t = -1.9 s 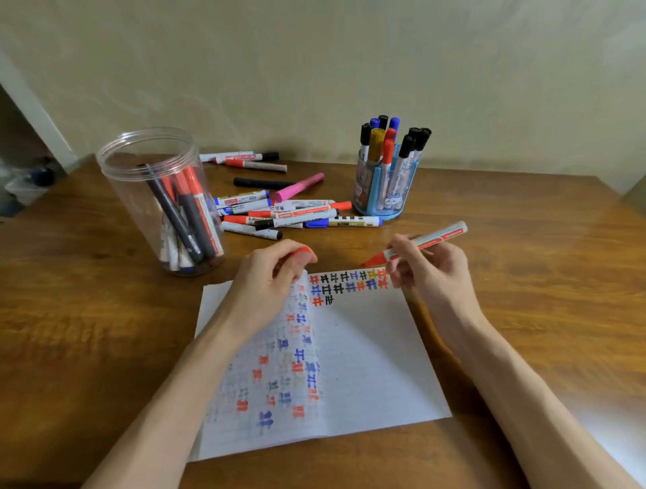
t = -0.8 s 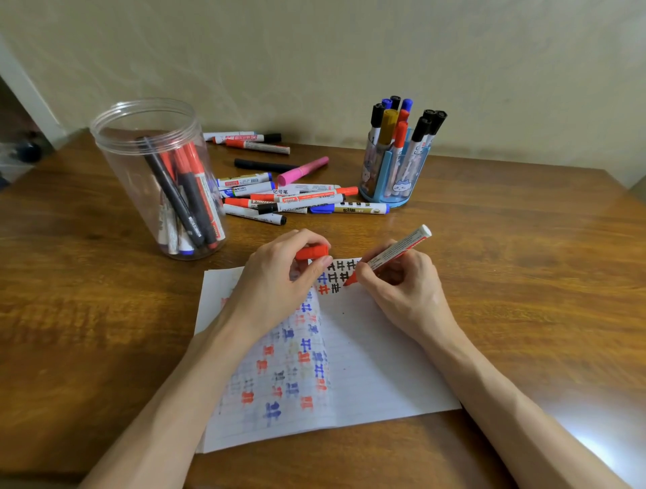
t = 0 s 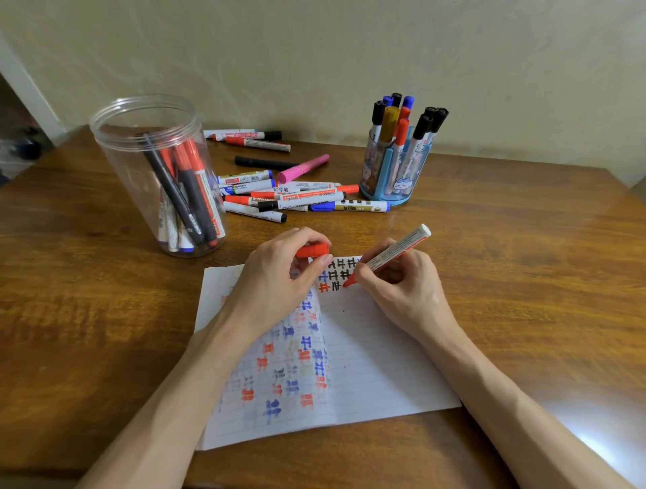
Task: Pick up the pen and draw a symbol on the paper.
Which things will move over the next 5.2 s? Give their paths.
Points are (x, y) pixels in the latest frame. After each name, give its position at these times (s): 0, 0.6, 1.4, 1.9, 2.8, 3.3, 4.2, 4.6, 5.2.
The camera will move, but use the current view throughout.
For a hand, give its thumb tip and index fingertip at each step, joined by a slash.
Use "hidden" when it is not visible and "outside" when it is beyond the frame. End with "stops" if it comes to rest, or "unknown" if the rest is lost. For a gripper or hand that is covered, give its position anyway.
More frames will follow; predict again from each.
red marker with white barrel: (390, 254) (391, 257) (395, 252) (395, 251) (383, 252) (366, 256) (334, 237) (174, 92) (156, 168)
red marker cap: (314, 250) (314, 250) (313, 251) (314, 250) (329, 257) (322, 253) (310, 210) (119, 27) (132, 113)
left hand: (328, 256)/(329, 243) (329, 256)/(329, 242) (329, 256)/(328, 243) (329, 257)/(329, 241) (340, 267)/(343, 245) (326, 254)/(335, 238) (322, 218)/(314, 195) (133, 43)/outside (124, 107)/(112, 71)
right hand: (361, 266)/(364, 273) (360, 268)/(362, 272) (365, 265)/(366, 271) (366, 265)/(366, 271) (357, 255)/(357, 250) (382, 255)/(373, 254) (345, 272)/(344, 235) (306, 275)/(297, 221) (278, 255)/(268, 213)

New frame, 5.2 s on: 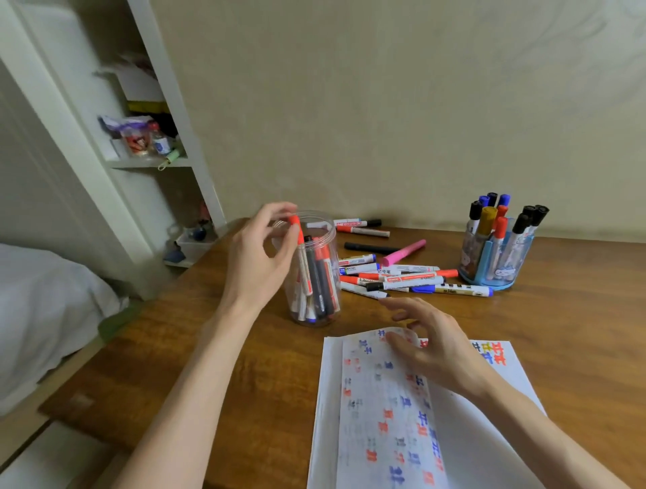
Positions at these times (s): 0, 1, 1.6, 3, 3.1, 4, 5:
red marker with white barrel: (303, 260) (315, 282) stops
red marker cap: (297, 228) (326, 254) stops
blue marker with white and gold barrel: (453, 289) (453, 289) (454, 304) (492, 330) (497, 331) (491, 328) (514, 331)
blue marker cap: (423, 288) (423, 288) (423, 301) (446, 337) (450, 337) (448, 336) (422, 330)
black whiteboard marker with white barrel: hidden hidden (403, 297) (398, 329) stops
black marker cap: (374, 286) (374, 286) (371, 290) (363, 325) stops
left hand: (298, 228)/(293, 206) (439, 309)/(445, 297) (421, 312)/(426, 301) (460, 342)/(464, 345) (465, 340)/(471, 345) (465, 346)/(456, 337) (446, 330)/(439, 332)
right hand: (387, 333)/(380, 295) (440, 324)/(435, 306) (458, 312)/(463, 284) (474, 324)/(468, 340) (479, 323)/(472, 337) (470, 318)/(466, 340) (478, 332)/(483, 341)

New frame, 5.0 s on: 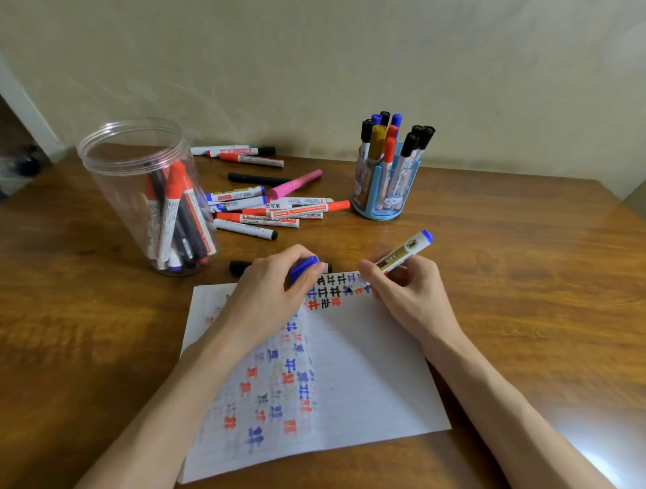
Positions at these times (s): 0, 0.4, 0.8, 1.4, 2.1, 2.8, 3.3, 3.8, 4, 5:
blue marker with white and gold barrel: (394, 259) (389, 266) (386, 266) (384, 268) (387, 268) (389, 267) (392, 266) (396, 261) (403, 258) (354, 276)
blue marker cap: (304, 267) (311, 272) (311, 272) (311, 272) (311, 273) (312, 274) (312, 273) (312, 272) (316, 267) (317, 269)
right hand: (361, 264)/(366, 272) (357, 274)/(362, 283) (354, 275)/(360, 287) (353, 275)/(358, 288) (353, 275)/(358, 286) (357, 276)/(361, 288) (359, 274)/(365, 286) (363, 274)/(367, 285) (369, 265)/(370, 271) (364, 271)/(352, 271)

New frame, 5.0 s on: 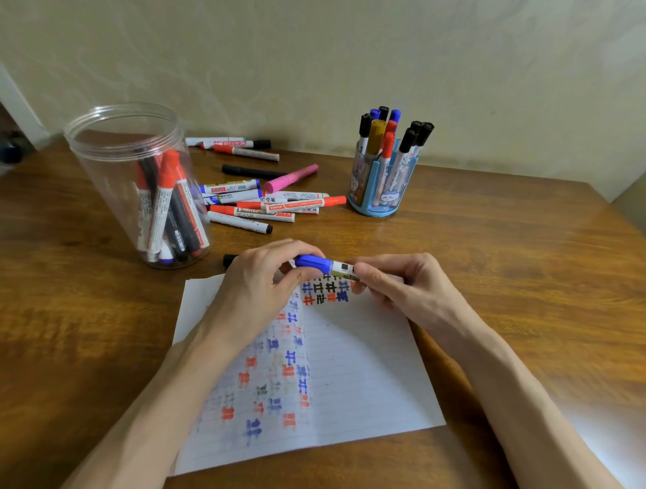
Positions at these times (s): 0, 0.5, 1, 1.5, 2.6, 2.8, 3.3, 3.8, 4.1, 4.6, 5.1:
blue marker with white and gold barrel: (349, 271) (346, 274) (327, 262) (221, 142) (159, 190) (150, 198) stops
blue marker cap: (313, 264) (310, 269) (302, 249) (186, 101) (164, 154) (161, 162) stops
black whiteboard marker with white barrel: (272, 262) (272, 262) (272, 262) (272, 262) (278, 259) (295, 247) (386, 260) (390, 261) (391, 265) (395, 272) (390, 261)
black marker cap: (231, 261) (231, 261) (231, 261) (231, 261) (231, 261) (261, 264) (329, 270) (338, 276) (336, 281) (338, 291) (338, 285)
left hand: (320, 271)/(325, 254) (316, 276)/(322, 261) (313, 258)/(311, 239) (195, 118)/(165, 68) (152, 130)/(160, 106) (281, 200)/(291, 172) (357, 275)/(360, 267) (349, 287)/(349, 284) (346, 284)/(342, 300) (348, 292)/(346, 311) (357, 296)/(348, 290)
right hand: (362, 266)/(349, 266) (354, 272)/(342, 268) (340, 272)/(335, 255) (306, 262)/(307, 230) (307, 258)/(305, 249) (318, 244)/(319, 240) (377, 247)/(369, 259) (371, 252)/(365, 273) (374, 260)/(366, 272) (373, 271)/(366, 280) (371, 255)/(364, 270)

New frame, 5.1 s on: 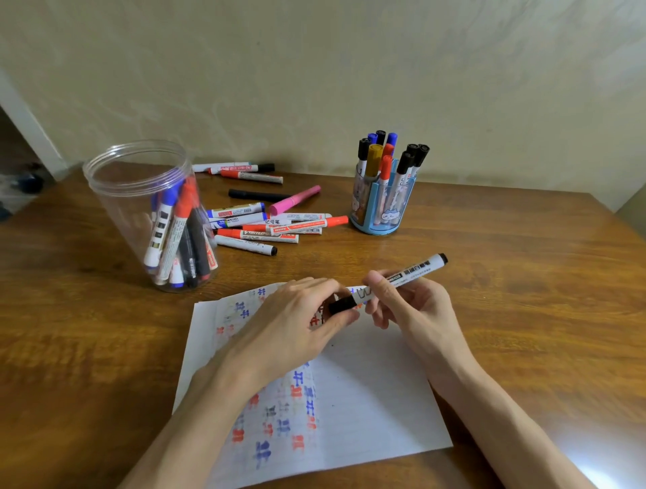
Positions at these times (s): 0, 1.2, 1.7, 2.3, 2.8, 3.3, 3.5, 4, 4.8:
black whiteboard marker with white barrel: (389, 282) (417, 275) (406, 277) (399, 279) (400, 281) (404, 279) stops
black marker cap: (341, 305) (309, 287) (315, 290) stops
left hand: (359, 316)/(350, 310) (327, 292)/(325, 300) stops
right hand: (372, 276)/(365, 290) (392, 271)/(387, 288) (370, 288)/(372, 296) (365, 291)/(371, 302) (365, 291)/(369, 302) (369, 291)/(372, 302) (365, 289)/(369, 301) (369, 288)/(372, 300) (369, 292)/(375, 302)

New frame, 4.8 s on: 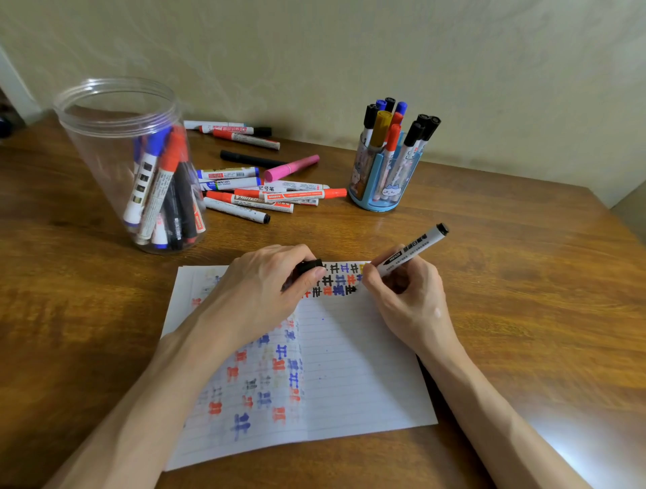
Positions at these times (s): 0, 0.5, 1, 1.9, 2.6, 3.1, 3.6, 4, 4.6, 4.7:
black whiteboard marker with white barrel: (405, 255) (414, 251) (403, 252) (370, 256) (355, 266) (357, 256) (318, 231) (162, 94) (101, 134) (109, 154)
black marker cap: (308, 266) (320, 260) (330, 268) (314, 250) (305, 253) (311, 241) (291, 199) (103, 15) (70, 59) (88, 88)
left hand: (322, 266)/(314, 272) (323, 266)/(334, 250) (329, 281)/(334, 258) (318, 261)/(325, 242) (302, 256)/(315, 248) (318, 250)/(327, 236) (305, 212)/(301, 190) (113, 27)/outside (75, 65)/(66, 25) (79, 79)/(85, 64)
right hand: (365, 267)/(370, 278) (375, 257)/(380, 254) (376, 254)/(377, 256) (383, 256)/(371, 255) (361, 276)/(359, 267) (366, 268)/(360, 258) (331, 268)/(324, 240) (255, 239)/(250, 194) (253, 232)/(246, 198) (257, 232)/(250, 200)

